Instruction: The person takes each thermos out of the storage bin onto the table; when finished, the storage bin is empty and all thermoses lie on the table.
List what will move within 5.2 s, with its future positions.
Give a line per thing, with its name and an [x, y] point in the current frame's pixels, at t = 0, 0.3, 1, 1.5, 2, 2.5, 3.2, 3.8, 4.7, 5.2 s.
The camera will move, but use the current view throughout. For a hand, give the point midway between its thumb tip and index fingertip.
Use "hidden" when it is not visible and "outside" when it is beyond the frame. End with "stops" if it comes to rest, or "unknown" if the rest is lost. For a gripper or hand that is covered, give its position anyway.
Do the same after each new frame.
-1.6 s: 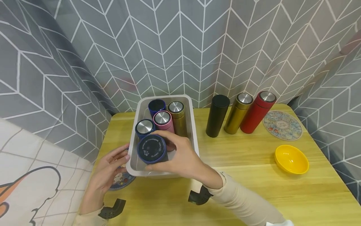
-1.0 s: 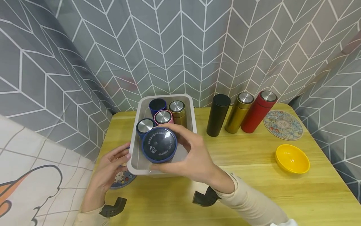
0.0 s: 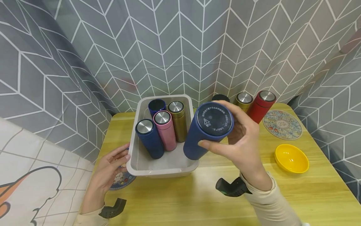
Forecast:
navy thermos with black lid: [206, 131] [226, 127] [254, 123] [260, 125] [261, 127] stops
right hand: [206, 123] [227, 118] [256, 109] [262, 110] [266, 114] [271, 116] [271, 116] [271, 115] [261, 100] [224, 96]

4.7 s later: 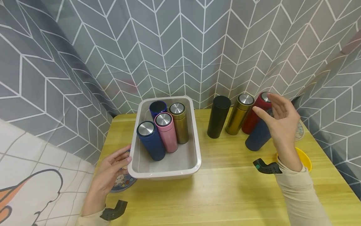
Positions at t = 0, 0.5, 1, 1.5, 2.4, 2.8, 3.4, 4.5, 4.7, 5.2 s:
gold thermos: [179, 124] [179, 124] [179, 124] [179, 124] [180, 123] [180, 124] [182, 123] [187, 113] [190, 113] [208, 112]
right hand: [262, 101] [226, 98] [201, 97] [185, 103] [174, 111] [173, 112] [176, 111] [186, 102] [190, 101] [208, 100]

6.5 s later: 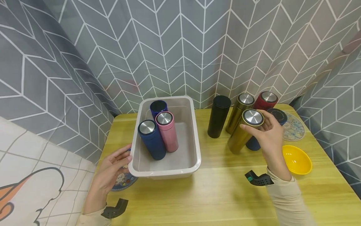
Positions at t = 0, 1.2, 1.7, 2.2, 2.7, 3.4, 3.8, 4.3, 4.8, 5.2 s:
right hand: [248, 119] [246, 118] [246, 117] [249, 113] [249, 108] [211, 110] [186, 113] [173, 111] [169, 112] [165, 118]

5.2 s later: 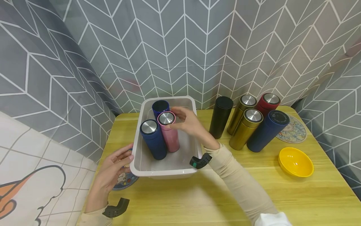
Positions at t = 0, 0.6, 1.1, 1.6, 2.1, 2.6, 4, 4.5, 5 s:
pink thermos: [169, 132] [169, 132] [170, 133] [171, 134] [175, 129] [180, 122] [222, 115] [226, 124] [225, 131]
right hand: [167, 118] [163, 122] [164, 124] [165, 124] [170, 119] [176, 113] [226, 101] [226, 109] [225, 117]

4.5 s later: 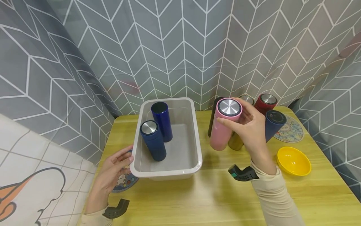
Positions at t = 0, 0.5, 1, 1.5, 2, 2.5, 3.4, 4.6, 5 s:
pink thermos: [225, 124] [223, 132] stops
right hand: [224, 110] [224, 118] [222, 122] [223, 122] [224, 120] [224, 117] [198, 113] [154, 125] [147, 130]

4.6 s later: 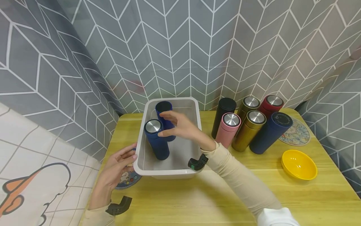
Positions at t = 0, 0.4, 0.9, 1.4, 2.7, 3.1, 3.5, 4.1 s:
blue thermos with silver lid: [157, 140] [157, 140] [157, 139] [158, 140] [179, 119] [201, 117] [226, 121] [263, 137]
right hand: [158, 124] [151, 129] [149, 130] [149, 133] [176, 110] [200, 107] [230, 109] [272, 127]

